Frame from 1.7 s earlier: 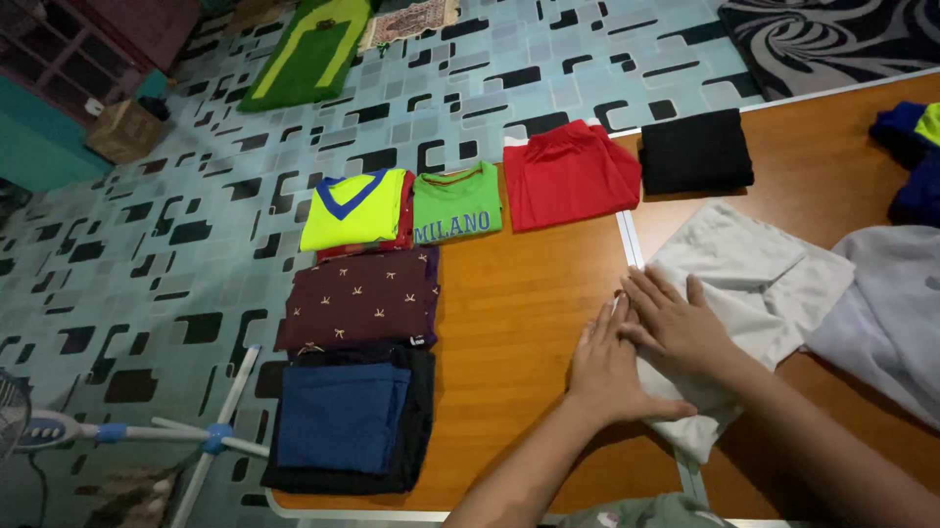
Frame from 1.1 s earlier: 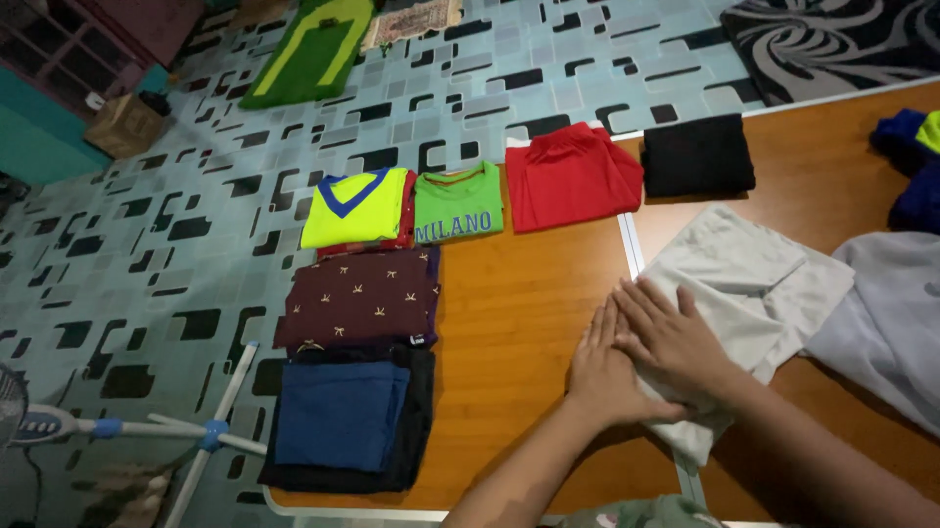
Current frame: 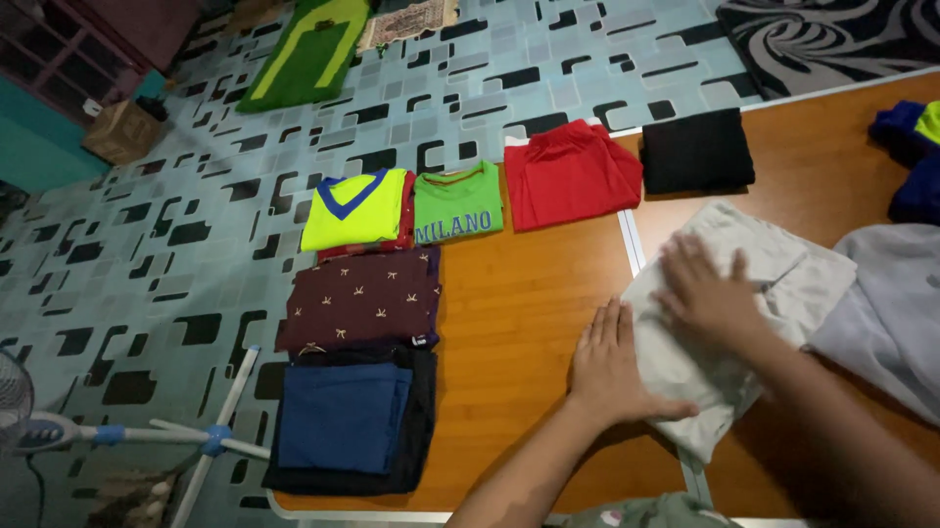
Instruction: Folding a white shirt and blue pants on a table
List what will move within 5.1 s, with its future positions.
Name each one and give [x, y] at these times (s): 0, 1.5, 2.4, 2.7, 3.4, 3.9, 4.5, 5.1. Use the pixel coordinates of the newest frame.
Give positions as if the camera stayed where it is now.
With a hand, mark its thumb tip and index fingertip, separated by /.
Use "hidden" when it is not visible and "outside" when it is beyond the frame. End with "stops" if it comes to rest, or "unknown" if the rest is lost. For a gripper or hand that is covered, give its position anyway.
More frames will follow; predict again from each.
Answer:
white shirt: [730, 323] [729, 320] [720, 320] [724, 320] [716, 298] [716, 298] [706, 297] [654, 299]
left hand: [695, 418]/[626, 309] [694, 419]/[626, 310] [643, 420]/[665, 352] [671, 407]/[675, 339] [678, 295]/[656, 289] [676, 287]/[647, 302] [632, 284]/[630, 301] [636, 285]/[627, 252]
right hand: [656, 293]/[663, 248] [632, 319]/[632, 281] [711, 458]/[688, 335] [750, 406]/[684, 354] [757, 288]/[734, 307] [769, 293]/[816, 258] [682, 284]/[700, 248] [656, 288]/[678, 252]

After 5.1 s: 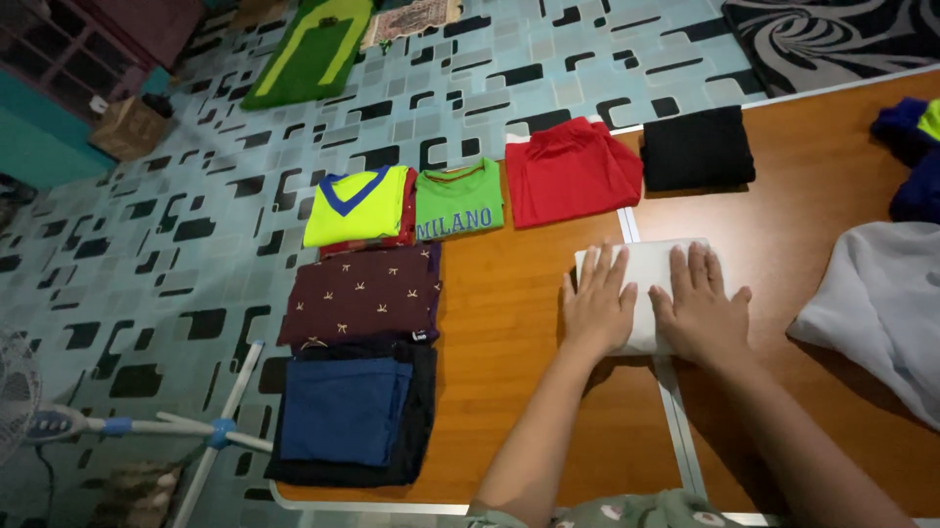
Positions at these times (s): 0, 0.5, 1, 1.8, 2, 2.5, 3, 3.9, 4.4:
left hand: [634, 284]/[625, 251] [589, 275]/[586, 288] [597, 274]/[581, 255] [631, 284]/[624, 249] [627, 287]/[623, 250] [646, 272]/[621, 246] [632, 271]/[626, 240] [625, 273]/[618, 241] [626, 274]/[617, 242]
right hand: [654, 287]/[676, 251] [698, 268]/[723, 286] [701, 270]/[722, 235] [629, 272]/[655, 240] [607, 285]/[619, 250] [668, 263]/[686, 236] [669, 267]/[688, 239] [654, 258]/[676, 225] [657, 260]/[683, 235]

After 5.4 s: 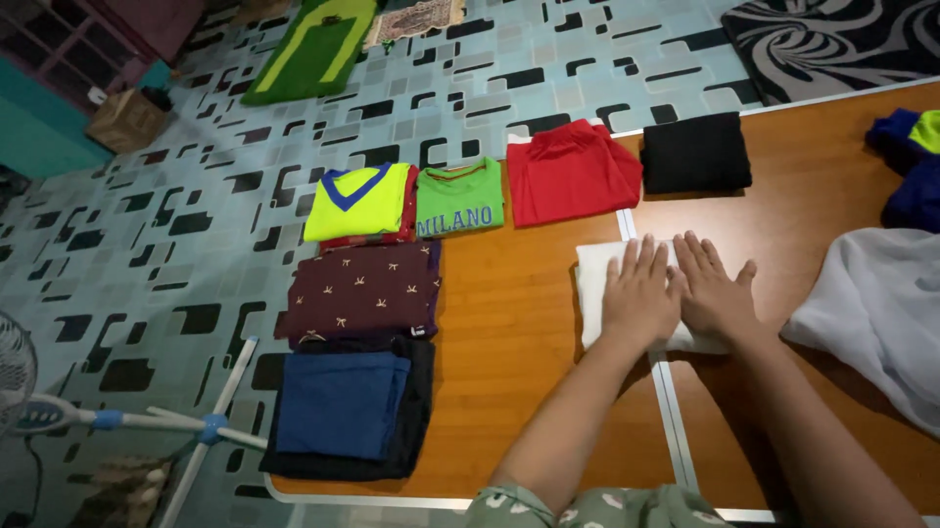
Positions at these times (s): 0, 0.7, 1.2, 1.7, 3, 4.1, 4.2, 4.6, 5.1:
left hand: [681, 275]/[664, 247] [616, 276]/[605, 246] [614, 277]/[603, 246] [613, 279]/[603, 247] [648, 273]/[636, 244] [609, 278]/[601, 247] [608, 278]/[601, 246] [609, 276]/[599, 246] [643, 299]/[631, 265]
right hand: [677, 271]/[678, 240] [633, 266]/[642, 242] [661, 260]/[675, 235] [635, 268]/[653, 239] [661, 263]/[671, 238] [645, 262]/[656, 232] [613, 285]/[614, 257] [656, 263]/[667, 236] [658, 265]/[668, 239]

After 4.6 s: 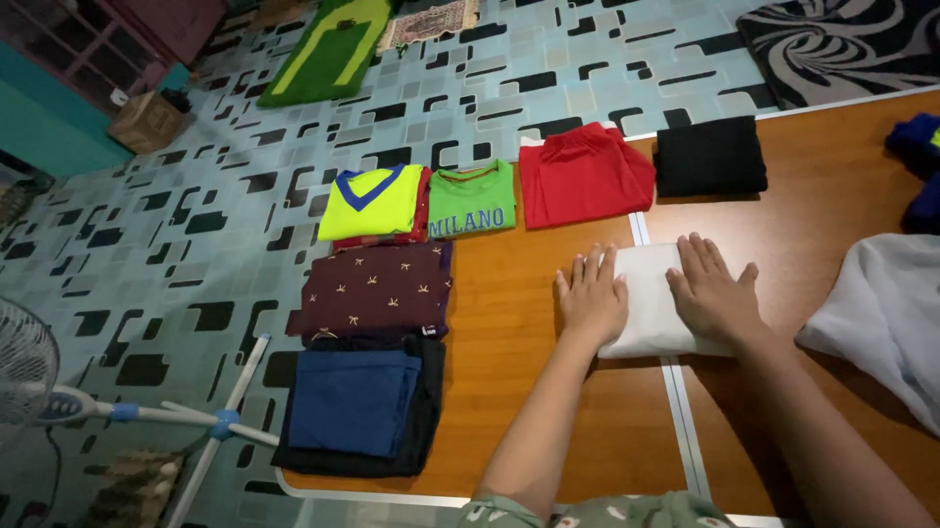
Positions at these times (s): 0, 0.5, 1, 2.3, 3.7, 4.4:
white shirt: [661, 301] [666, 300] [666, 298] [622, 293] [362, 200] [346, 214]
left hand: [622, 279]/[612, 248] [657, 303]/[645, 268] [629, 308]/[627, 269] [558, 291]/[559, 266] [496, 305]/[479, 277] [497, 317]/[476, 291]
right hand: [670, 267]/[682, 240] [672, 268]/[682, 242] [625, 302]/[632, 272] [651, 293]/[646, 290] [379, 192]/[394, 194] [498, 221]/[507, 200]

